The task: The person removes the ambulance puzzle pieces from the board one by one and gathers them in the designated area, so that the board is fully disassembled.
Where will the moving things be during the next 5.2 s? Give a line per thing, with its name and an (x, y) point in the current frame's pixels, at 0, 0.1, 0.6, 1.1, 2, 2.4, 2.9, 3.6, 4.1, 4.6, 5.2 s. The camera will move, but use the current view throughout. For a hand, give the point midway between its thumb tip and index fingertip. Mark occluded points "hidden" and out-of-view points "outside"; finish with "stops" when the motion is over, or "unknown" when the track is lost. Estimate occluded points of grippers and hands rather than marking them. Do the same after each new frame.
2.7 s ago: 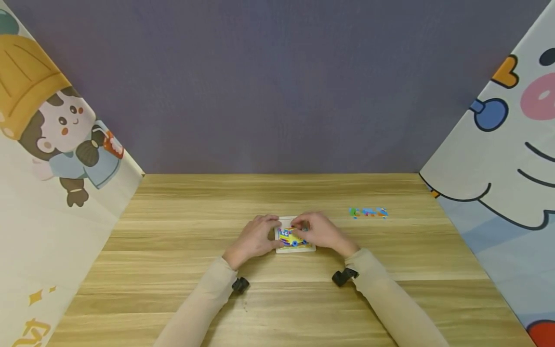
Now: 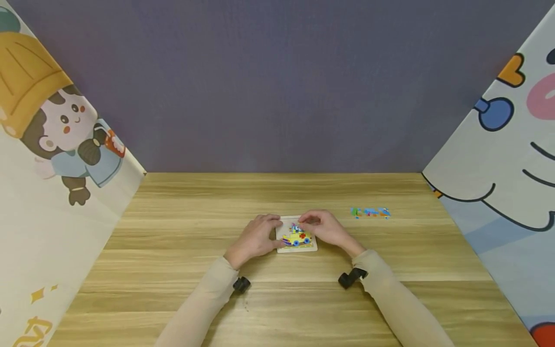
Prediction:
ambulance windshield puzzle piece: (296, 228) (297, 228) (308, 227) (320, 227) (342, 226) (354, 226) (358, 225) (364, 217) stops
right hand: (301, 226) (302, 225) (312, 223) (323, 223) (347, 221) (359, 220) (366, 219) (369, 219) (366, 216) (355, 218) (340, 220)

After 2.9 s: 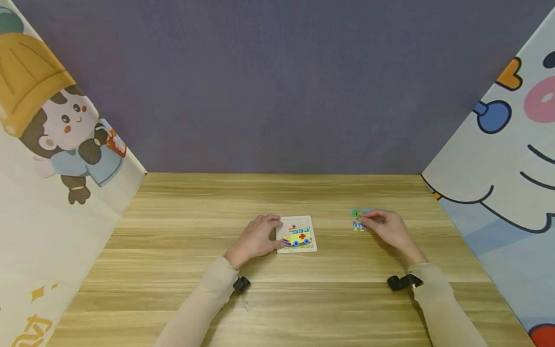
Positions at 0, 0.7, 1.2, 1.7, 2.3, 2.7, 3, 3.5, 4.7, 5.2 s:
ambulance windshield puzzle piece: (358, 226) (364, 218) stops
ambulance siren and side window puzzle piece: (294, 232) (294, 232) (294, 232) (294, 232) (294, 232) (294, 232) (294, 232) (294, 232) (305, 225) (313, 221)
right hand: (366, 220) (369, 220) (366, 217) (355, 219) (340, 221) (329, 220) (320, 220) (301, 229) (303, 229) (311, 225)

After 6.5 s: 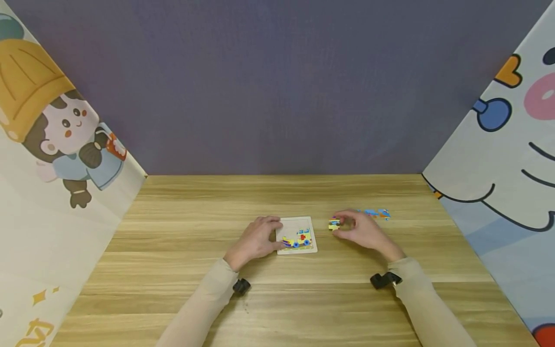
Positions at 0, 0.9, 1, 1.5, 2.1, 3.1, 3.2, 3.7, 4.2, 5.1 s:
ambulance siren and side window puzzle piece: (334, 225) (356, 222) (359, 222) (373, 222) (371, 225) stops
right hand: (336, 227) (359, 223) (362, 223) (377, 223) (376, 226) (376, 229) (376, 229) (376, 226) (359, 227) (329, 234)

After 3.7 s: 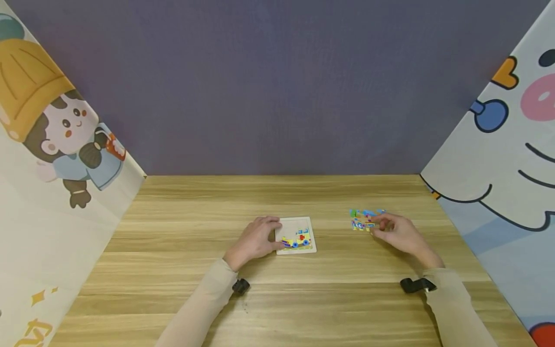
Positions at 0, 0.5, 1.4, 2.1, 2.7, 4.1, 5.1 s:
ambulance rear window puzzle piece: (303, 232) (303, 232) (303, 232) (303, 232) (303, 232) (303, 232) (314, 232)
right hand: (375, 226) (358, 227) (328, 233) (310, 231) (307, 238) (308, 237) (318, 235)

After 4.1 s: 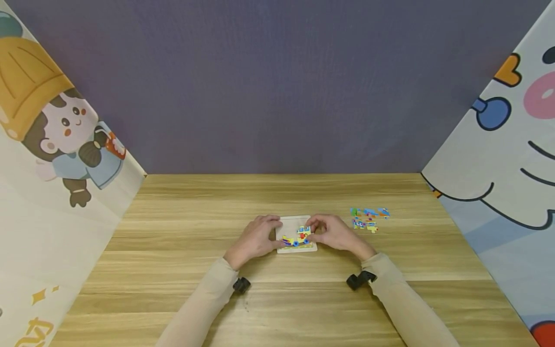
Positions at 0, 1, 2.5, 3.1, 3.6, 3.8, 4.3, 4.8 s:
ambulance rear window puzzle piece: (304, 230) (315, 230) (340, 227) (358, 224) (373, 220) (380, 220) (386, 225) (385, 226)
right hand: (308, 235) (319, 234) (346, 229) (364, 226) (379, 222) (386, 221) (393, 226) (391, 227)

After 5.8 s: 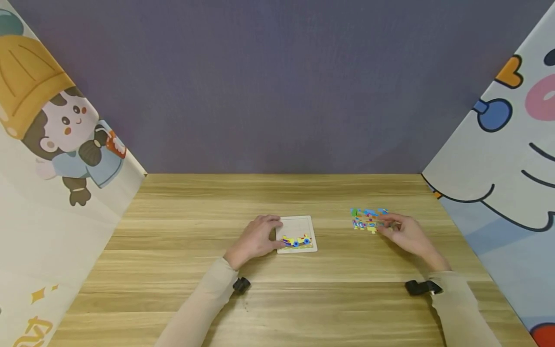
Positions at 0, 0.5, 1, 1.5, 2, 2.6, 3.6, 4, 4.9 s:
right hand: (381, 225) (367, 226) (352, 228) (339, 230) (327, 231) (310, 234) (290, 247) (290, 247) (292, 242)

